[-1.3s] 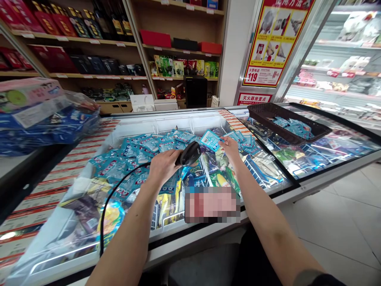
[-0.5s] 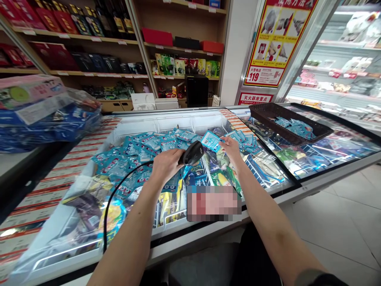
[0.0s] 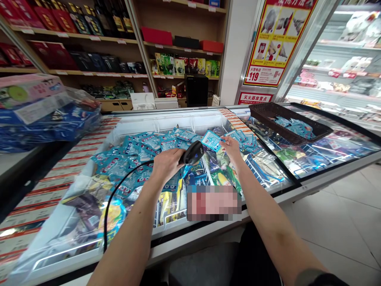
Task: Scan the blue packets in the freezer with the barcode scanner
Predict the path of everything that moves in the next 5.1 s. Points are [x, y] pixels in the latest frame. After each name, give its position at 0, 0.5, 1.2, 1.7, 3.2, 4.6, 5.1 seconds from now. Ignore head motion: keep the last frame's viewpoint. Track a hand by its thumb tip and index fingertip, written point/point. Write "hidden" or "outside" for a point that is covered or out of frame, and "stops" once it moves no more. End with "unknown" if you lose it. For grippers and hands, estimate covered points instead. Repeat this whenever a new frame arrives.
black barcode scanner: [189, 155] [188, 154] [184, 152] [179, 149] [180, 149] [189, 155] [190, 155]
blue packet: [212, 141] [229, 138] [231, 139] [232, 138] [232, 138] hidden hidden
blue packet: hidden hidden hidden hidden [212, 148] [215, 139] [214, 139]
left hand: [184, 161]/[185, 153] [183, 160]/[184, 153] [179, 158]/[179, 151] [175, 156]/[174, 149] [176, 157]/[175, 149] [182, 161]/[184, 154] [183, 162]/[185, 154]
right hand: [219, 141]/[220, 140] [235, 140]/[236, 136] [229, 144]/[231, 141] [215, 146]/[213, 142] [215, 144]/[215, 145] [223, 137]/[226, 139] [222, 138]/[224, 141]

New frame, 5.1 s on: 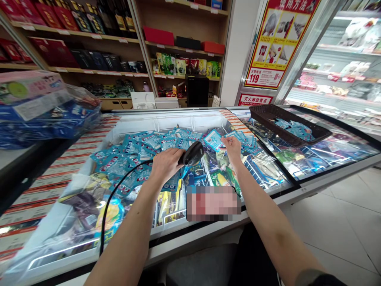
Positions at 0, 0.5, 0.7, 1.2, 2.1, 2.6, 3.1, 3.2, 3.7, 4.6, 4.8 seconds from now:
black barcode scanner: [190, 155] [190, 155] [190, 155] [185, 152] [179, 149] [178, 150] [179, 150] [180, 151] [184, 152] [188, 154] [188, 155]
blue packet: [214, 140] [213, 141] [217, 140] [230, 141] [231, 140] [231, 140] [231, 140] hidden hidden hidden hidden
blue packet: hidden hidden hidden hidden [199, 140] [197, 142] [203, 143] [205, 145] [206, 144] [211, 138] [211, 139]
left hand: [183, 162]/[185, 154] [184, 162]/[185, 154] [183, 162]/[185, 153] [179, 159]/[180, 151] [174, 157]/[173, 150] [172, 157]/[173, 149] [173, 157]/[174, 150] [174, 157]/[174, 150] [177, 159]/[178, 152] [181, 161]/[183, 153] [182, 161]/[183, 153]
right hand: [223, 138]/[225, 141] [222, 138]/[225, 142] [226, 138]/[228, 139] [234, 144]/[234, 140] [215, 146]/[214, 141] [199, 150]/[197, 139] [208, 147]/[210, 146] [208, 147]/[213, 144] [209, 148]/[216, 143] [220, 142]/[221, 137] [219, 143]/[220, 138]

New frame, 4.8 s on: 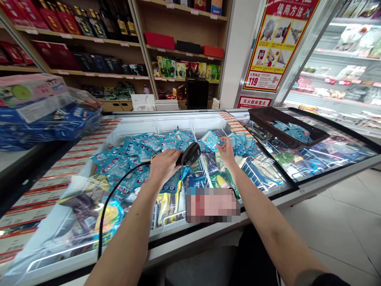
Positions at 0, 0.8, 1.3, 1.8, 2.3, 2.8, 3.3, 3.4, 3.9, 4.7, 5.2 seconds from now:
black barcode scanner: [188, 156] [187, 156] [188, 157] [187, 156] [181, 151] [181, 152] [182, 153] [182, 153] [182, 153] [186, 155] [189, 157]
blue packet: [211, 141] [210, 141] [211, 141] [221, 141] [224, 141] [224, 142] hidden hidden hidden hidden hidden
blue packet: hidden hidden hidden [203, 146] [203, 146] [203, 146] [205, 146] [205, 146] [206, 146] [212, 140] [213, 140]
left hand: [182, 162]/[183, 155] [182, 162]/[182, 155] [182, 163]/[183, 155] [181, 162]/[182, 154] [175, 159]/[175, 151] [175, 160]/[176, 152] [176, 160]/[176, 152] [176, 160]/[176, 152] [176, 161]/[177, 152] [179, 162]/[181, 153] [182, 162]/[184, 156]
right hand: [218, 145]/[220, 140] [218, 145]/[219, 141] [217, 145]/[219, 140] [226, 144]/[229, 139] [230, 143]/[232, 139] [207, 155]/[204, 148] [214, 149]/[208, 145] [213, 149]/[210, 144] [208, 153]/[213, 145] [218, 145]/[221, 140] [218, 145]/[221, 139]

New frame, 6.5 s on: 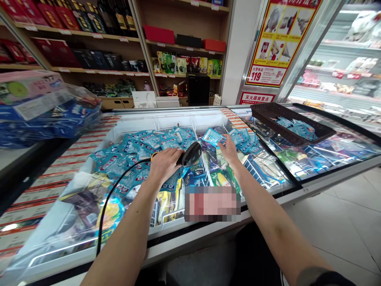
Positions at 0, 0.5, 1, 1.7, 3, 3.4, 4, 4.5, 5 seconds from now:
black barcode scanner: [189, 156] [185, 153] [179, 149] [174, 147] [180, 151] [181, 151] [184, 154] [187, 154] [189, 155]
blue packet: [212, 137] [222, 137] [223, 138] [223, 138] hidden hidden hidden hidden hidden
blue packet: hidden hidden hidden [193, 148] [204, 146] [205, 146] [206, 144] [213, 139] [214, 136]
left hand: [182, 160]/[184, 153] [177, 159]/[179, 151] [173, 157]/[174, 149] [168, 154]/[167, 147] [172, 158]/[174, 150] [174, 158]/[175, 151] [177, 161]/[179, 152] [179, 161]/[181, 152] [183, 161]/[185, 153]
right hand: [219, 142]/[222, 137] [227, 140]/[233, 134] [218, 142]/[218, 145] [203, 159]/[199, 151] [209, 148]/[209, 138] [209, 150]/[208, 139] [211, 149]/[213, 141] [216, 145]/[221, 146] [216, 143]/[222, 145]

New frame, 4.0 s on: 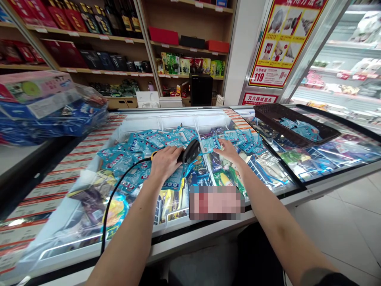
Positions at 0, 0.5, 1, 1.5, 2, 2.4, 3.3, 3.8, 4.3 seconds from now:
black barcode scanner: [188, 153] [191, 153] [193, 154] [196, 154] [195, 152] [187, 147] [173, 147] stops
blue packet: [210, 144] [217, 138] [218, 136] [216, 138] [216, 139] [218, 139] [214, 143] stops
left hand: [181, 160]/[183, 151] [184, 159]/[186, 151] [188, 160]/[189, 152] [190, 159]/[190, 153] [188, 160]/[190, 151] [179, 157]/[180, 147] [167, 157]/[166, 148] stops
right hand: [215, 149]/[217, 141] [220, 145]/[224, 146] [220, 143]/[226, 145] [220, 145]/[224, 146] [219, 144]/[222, 139] [221, 143]/[226, 134] [208, 155]/[205, 150] [195, 166]/[188, 155] [202, 158]/[202, 157]

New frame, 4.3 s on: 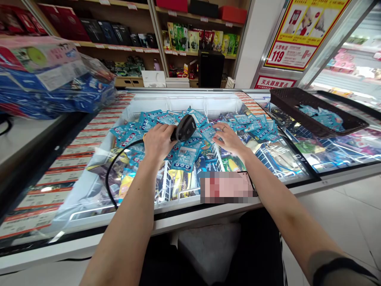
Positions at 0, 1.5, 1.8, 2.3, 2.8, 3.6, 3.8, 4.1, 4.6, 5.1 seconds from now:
black barcode scanner: [182, 130] [191, 135] [194, 137] [195, 137] [196, 137] [183, 129] [181, 129] [181, 128] [185, 131] [186, 129]
blue packet: [209, 133] [225, 125] [227, 119] [223, 123] [222, 124] [228, 126] [228, 126] [228, 126] hidden hidden
blue packet: hidden hidden hidden hidden hidden [199, 135] [199, 135] [200, 135] [207, 137] [212, 135]
left hand: [176, 138]/[176, 130] [184, 142]/[186, 133] [187, 144]/[188, 134] [188, 145]/[190, 135] [188, 144]/[191, 134] [177, 138]/[177, 129] [176, 137]/[176, 129] [175, 136]/[175, 129] [178, 139]/[180, 130] [178, 137]/[180, 130]
right hand: [213, 140]/[212, 140] [230, 122]/[231, 121] [232, 122]/[236, 119] [225, 127]/[232, 121] [224, 127]/[230, 121] [214, 139]/[209, 135] [207, 145]/[200, 136] [208, 146]/[204, 141] [210, 143]/[212, 131] [216, 137]/[218, 125]

